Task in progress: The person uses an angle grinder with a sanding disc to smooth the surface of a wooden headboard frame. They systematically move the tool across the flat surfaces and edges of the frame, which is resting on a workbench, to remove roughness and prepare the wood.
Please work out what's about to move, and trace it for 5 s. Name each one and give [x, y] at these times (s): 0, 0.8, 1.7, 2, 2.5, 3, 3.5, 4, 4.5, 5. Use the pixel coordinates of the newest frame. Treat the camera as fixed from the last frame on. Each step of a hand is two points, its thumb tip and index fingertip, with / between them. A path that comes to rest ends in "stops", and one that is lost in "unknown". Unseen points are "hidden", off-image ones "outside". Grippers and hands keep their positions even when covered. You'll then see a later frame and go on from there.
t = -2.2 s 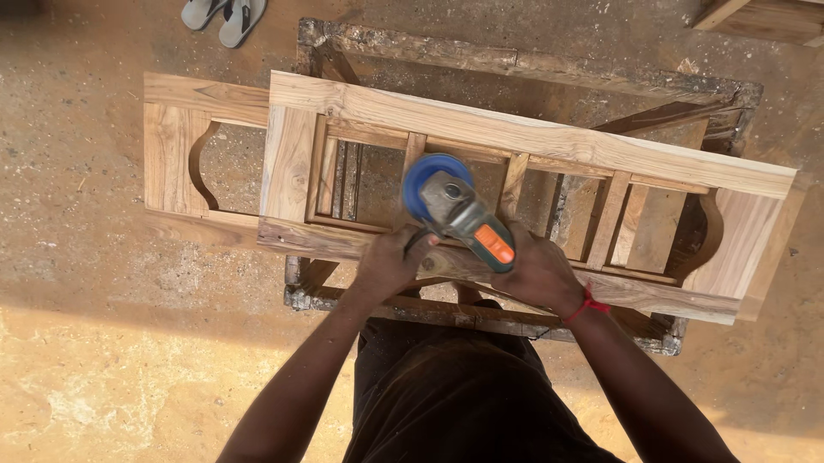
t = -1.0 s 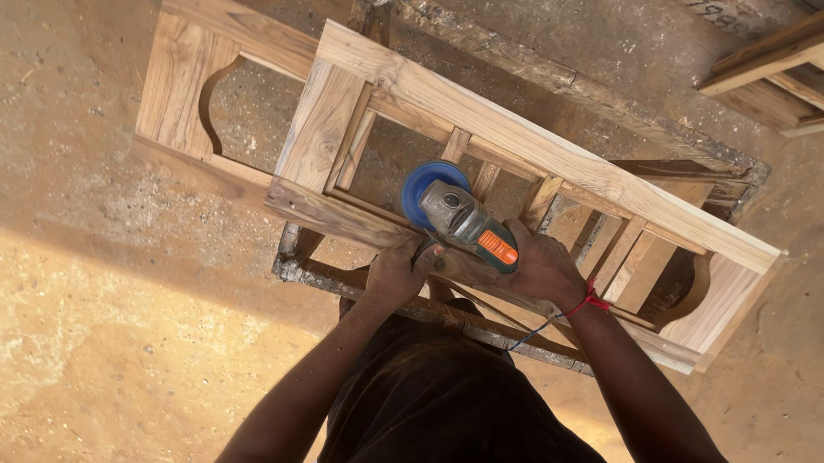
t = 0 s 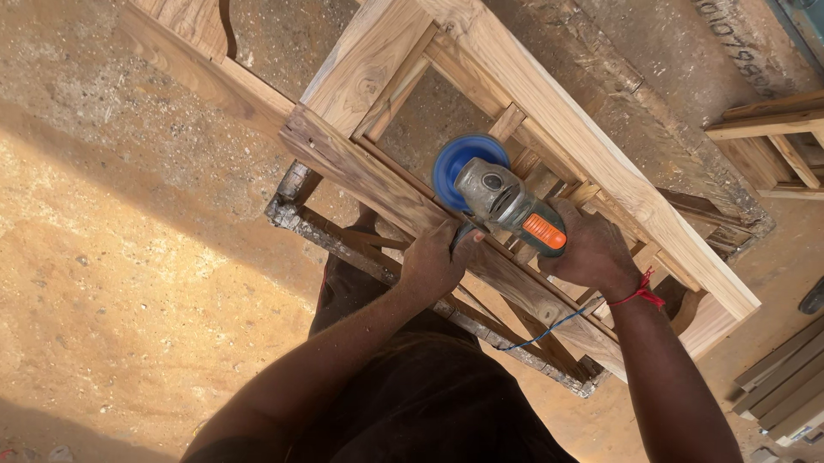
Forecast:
angle grinder with blue sanding disc: [502, 201] [526, 188] [519, 200] [535, 198] [523, 216] [514, 214] [534, 194] [540, 184] [532, 210] [615, 295]
left hand: [481, 237]/[457, 247] [501, 222]/[476, 233] [499, 225]/[479, 213] [506, 215]/[482, 212] [502, 240]/[484, 234] [491, 242]/[472, 241] [505, 226]/[484, 228] [511, 209]/[487, 209] [506, 235]/[484, 228] [591, 321]/[568, 307]
right hand: [544, 265]/[550, 202] [558, 255]/[566, 198] [526, 271]/[556, 217] [543, 269]/[568, 220] [543, 282]/[562, 230] [548, 275]/[560, 223] [560, 267]/[575, 212] [559, 261]/[579, 207] [558, 280]/[575, 224] [616, 358]/[638, 315]

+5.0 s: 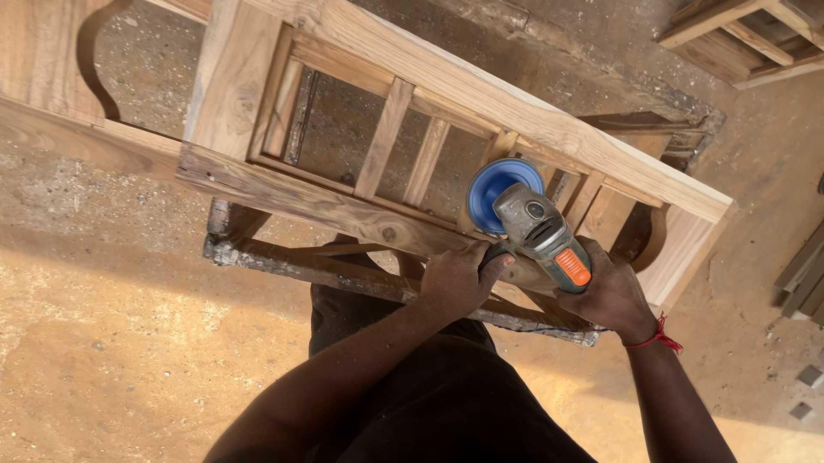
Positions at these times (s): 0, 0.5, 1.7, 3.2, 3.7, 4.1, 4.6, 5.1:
angle grinder with blue sanding disc: [536, 228] [521, 225] [523, 210] [527, 213] [528, 225] [532, 219] [513, 215] [531, 233]
left hand: [509, 263]/[491, 255] [501, 258]/[484, 258] [499, 236]/[480, 237] [506, 242]/[488, 234] [510, 260]/[495, 257] [516, 259]/[500, 253] [502, 258]/[484, 253] [520, 271]/[504, 270]
right hand: [561, 293]/[572, 241] [563, 280]/[565, 227] [551, 279]/[560, 229] [560, 279]/[566, 224] [569, 280]/[573, 220] [578, 273]/[577, 213] [571, 265]/[561, 207] [587, 278]/[578, 222]

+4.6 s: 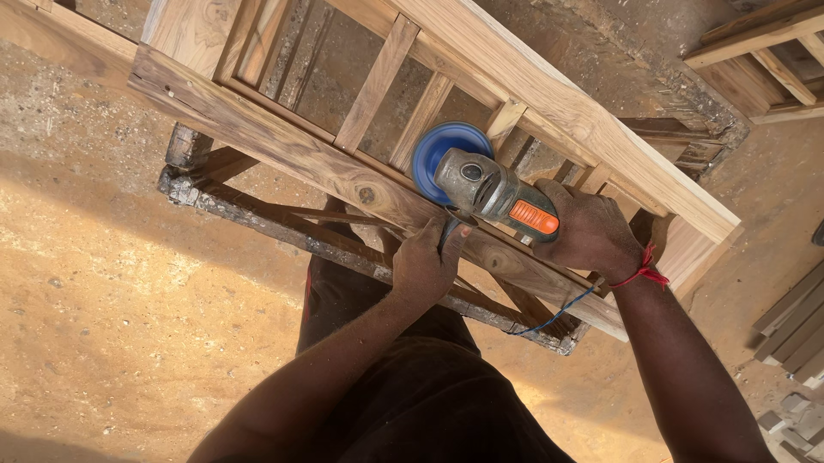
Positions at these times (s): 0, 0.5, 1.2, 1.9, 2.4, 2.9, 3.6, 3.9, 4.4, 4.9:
angle grinder with blue sanding disc: [487, 189] [504, 212] [514, 200] [389, 141] [422, 158] [541, 238] [578, 275] [587, 245] [547, 202] [621, 240]
left hand: [467, 231]/[451, 226] [485, 249]/[470, 248] [489, 232]/[469, 231] [367, 179]/[353, 174] [398, 195]/[382, 187] [517, 271]/[501, 262] [553, 306]/[537, 292] [564, 272]/[546, 249] [514, 228]/[502, 221] [591, 256]/[571, 250]
right hand: [540, 252]/[540, 188] [555, 269]/[555, 209] [547, 267]/[560, 203] [449, 196]/[445, 139] [484, 213]/[473, 157] [580, 294]/[583, 240] [597, 328]/[612, 280] [595, 314]/[612, 267] [563, 281]/[581, 236] [618, 320]/[637, 280]

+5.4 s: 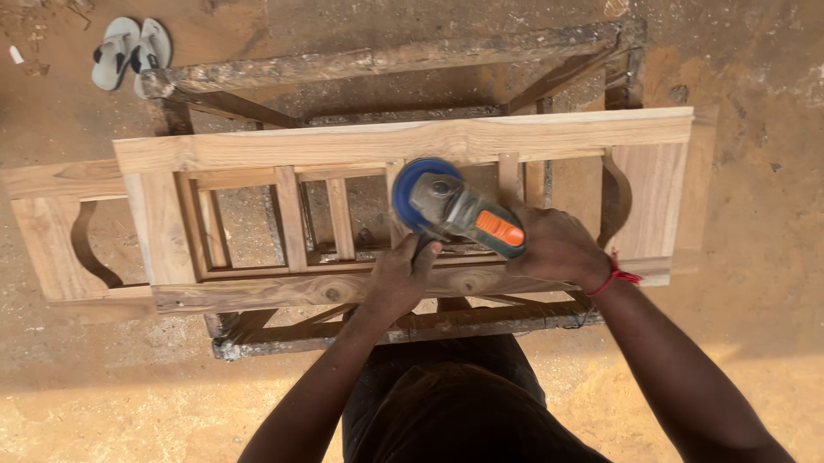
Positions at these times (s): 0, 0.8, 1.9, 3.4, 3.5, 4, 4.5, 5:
angle grinder with blue sanding disc: [460, 208] [307, 211] [540, 224] [548, 260] [558, 261] [512, 215] [446, 238] [441, 217]
left hand: [435, 247]/[430, 245] [287, 249]/[293, 247] [504, 252]/[499, 253] [527, 294]/[515, 280] [533, 293]/[520, 276] [489, 248]/[477, 242] [427, 277]/[422, 270] [417, 255]/[411, 251]
right hand: [510, 268]/[511, 218] [363, 266]/[365, 225] [571, 302]/[583, 257] [583, 319]/[584, 264] [581, 317]/[589, 262] [546, 276]/[550, 227] [494, 287]/[486, 233] [485, 277]/[484, 221]

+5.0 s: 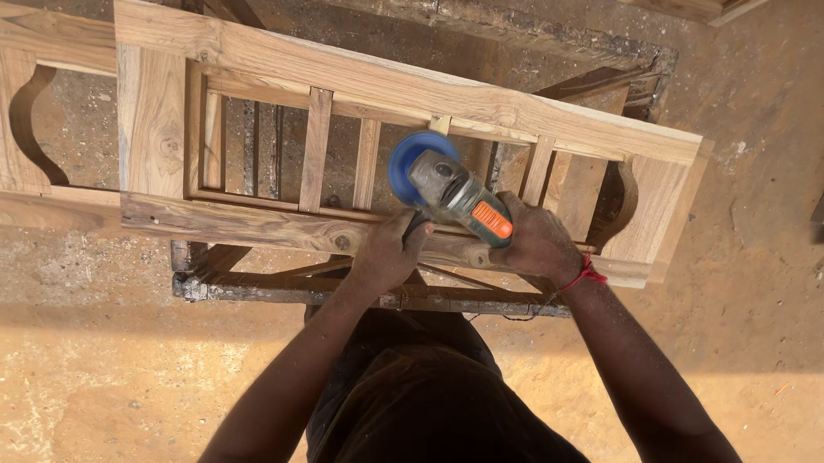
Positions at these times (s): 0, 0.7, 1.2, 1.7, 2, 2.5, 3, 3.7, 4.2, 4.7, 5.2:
angle grinder with blue sanding disc: [457, 192] [438, 221] [331, 260] [204, 254] [154, 239] [135, 108] [316, 104] [532, 159] [634, 194] [618, 302] [589, 298]
wooden headboard frame: [431, 167] [431, 167] [431, 167] [431, 167] [431, 167] [431, 167] [431, 167] [431, 167] [431, 167] [431, 167] [314, 163]
left hand: [431, 225]/[421, 223] [414, 254]/[403, 249] [302, 297]/[303, 278] [175, 299]/[183, 285] [127, 281]/[144, 271] [101, 147]/[120, 144] [279, 134]/[286, 137] [499, 174]/[484, 169] [608, 198]/[584, 188] [594, 294]/[575, 279] [342, 276]/[348, 223]
right hand: [492, 258]/[497, 202] [475, 285]/[484, 242] [386, 311]/[389, 254] [278, 301]/[274, 245] [233, 282]/[223, 218] [207, 180]/[209, 126] [360, 183]/[379, 131] [524, 230]/[557, 198] [611, 265]/[638, 232] [572, 345]/[604, 325] [543, 336]/[571, 321]

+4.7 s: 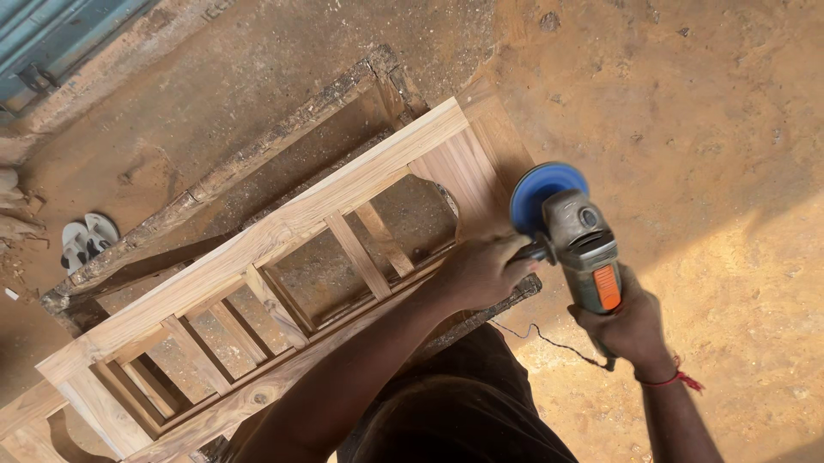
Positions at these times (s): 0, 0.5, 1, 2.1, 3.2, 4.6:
angle grinder with blue sanding disc: [583, 244] [563, 253] [613, 302] [513, 227] [545, 295] [598, 366]
wooden headboard frame: [276, 305] [269, 300] [274, 276] [256, 320] [256, 320] [282, 272]
left hand: [535, 263]/[526, 250] [351, 360]/[328, 319] [341, 320]/[330, 283] [464, 258]/[454, 254] [504, 316]/[496, 292] [229, 262]/[231, 226]
right hand: [571, 309]/[597, 269] [539, 316]/[564, 283] [562, 349]/[582, 331] [524, 287]/[540, 245] [548, 355]/[566, 316] [552, 399]/[569, 389]

